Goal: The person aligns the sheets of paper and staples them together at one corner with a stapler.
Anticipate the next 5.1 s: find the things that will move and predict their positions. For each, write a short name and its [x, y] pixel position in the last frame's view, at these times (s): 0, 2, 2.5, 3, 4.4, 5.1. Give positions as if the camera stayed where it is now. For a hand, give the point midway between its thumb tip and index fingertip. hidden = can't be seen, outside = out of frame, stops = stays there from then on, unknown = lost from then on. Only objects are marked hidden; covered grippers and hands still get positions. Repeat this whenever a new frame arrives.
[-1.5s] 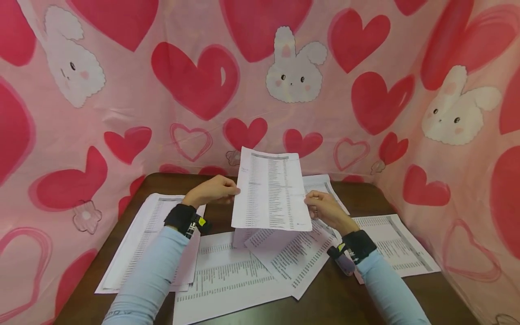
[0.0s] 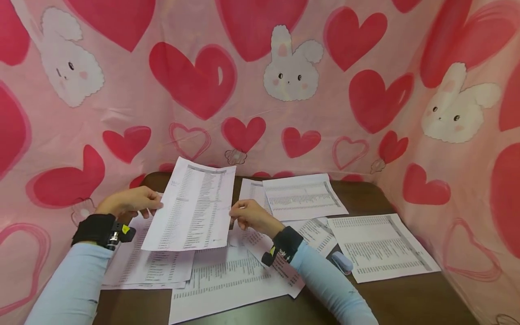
printed paper sheet: [192, 206] [163, 232] stops
right hand: [225, 217] [191, 245] [189, 246] [190, 245] [280, 199] [319, 198]

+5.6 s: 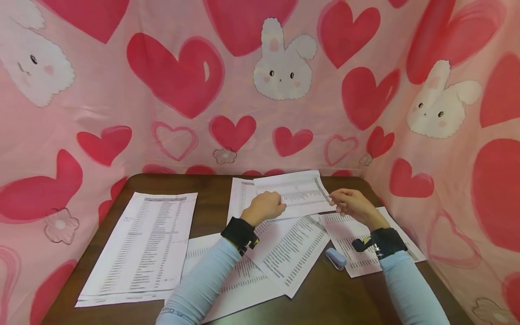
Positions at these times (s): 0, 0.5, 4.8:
left hand: [278, 210] [296, 215] [321, 223]
right hand: [329, 196] [347, 198] unknown

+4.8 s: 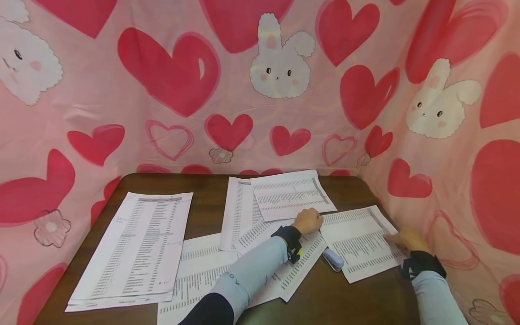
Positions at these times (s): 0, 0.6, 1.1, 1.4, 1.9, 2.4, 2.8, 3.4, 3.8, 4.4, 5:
printed paper sheet: [362, 241] [364, 241] [357, 237] [352, 235] [354, 234] [354, 229] [357, 217] [350, 211] [335, 204] [321, 198] [306, 197]
left hand: [318, 224] [320, 222] [310, 218] [306, 218] [307, 221] [307, 219] [305, 213] [299, 205] [283, 204] [267, 207] [250, 215]

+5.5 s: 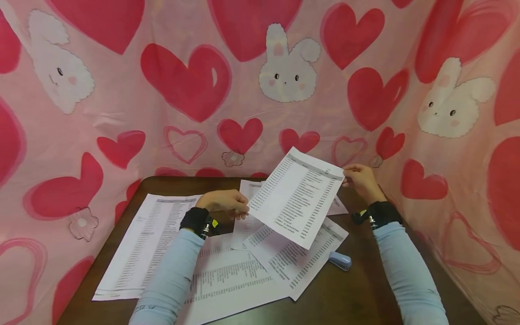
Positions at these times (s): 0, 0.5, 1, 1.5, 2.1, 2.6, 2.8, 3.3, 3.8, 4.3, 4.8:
printed paper sheet: [297, 196] [280, 194] [261, 197] [242, 197] [221, 201] [204, 204] [199, 204] [192, 207] [188, 212] [178, 219] [174, 231]
left hand: [243, 215] [226, 216] [206, 221] [184, 223] [164, 231] [144, 236] [137, 239] [128, 244] [125, 251] [112, 259] [113, 264]
right hand: [342, 170] [323, 167] [304, 168] [285, 169] [267, 168] [252, 171] [247, 172] [239, 172] [233, 174] [221, 178] [212, 185]

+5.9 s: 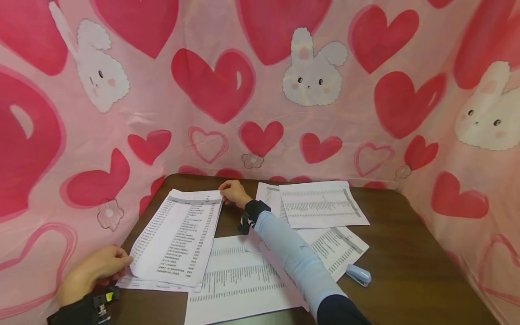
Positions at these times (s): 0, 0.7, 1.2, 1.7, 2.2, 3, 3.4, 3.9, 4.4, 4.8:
printed paper sheet: [180, 238] [176, 237] [180, 239] [180, 239] [180, 238] [197, 221] [204, 219] [204, 220] [195, 221] [195, 221]
stack of printed papers: [158, 286] [158, 286] [158, 286] [158, 286] [167, 286] [186, 263] [193, 260] [194, 261] [173, 260] [173, 260]
left hand: [123, 267] [127, 247] [141, 220] [143, 227] [142, 230] [164, 208] [170, 208] [170, 206] [184, 193] [203, 190]
right hand: [215, 193] [218, 194] [223, 202] [215, 216] [212, 218] [224, 198] [230, 199] [230, 200] [248, 190] [269, 189]

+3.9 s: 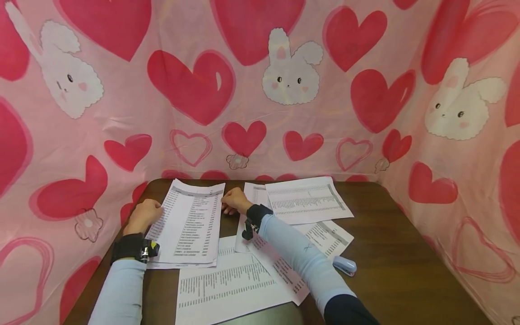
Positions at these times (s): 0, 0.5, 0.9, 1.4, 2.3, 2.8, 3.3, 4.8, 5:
stack of printed papers: [180, 265] [158, 265] stops
printed paper sheet: [308, 200] [308, 200] [308, 200] [308, 200] [308, 200] [308, 200] [308, 200] [296, 199] [296, 199]
left hand: [154, 212] [168, 197] [187, 193] [218, 192] [253, 200] [256, 209] [262, 211] stops
right hand: [217, 202] [234, 191] [255, 188] [274, 190] [308, 191] [317, 194] [328, 200] [349, 210] [349, 210]

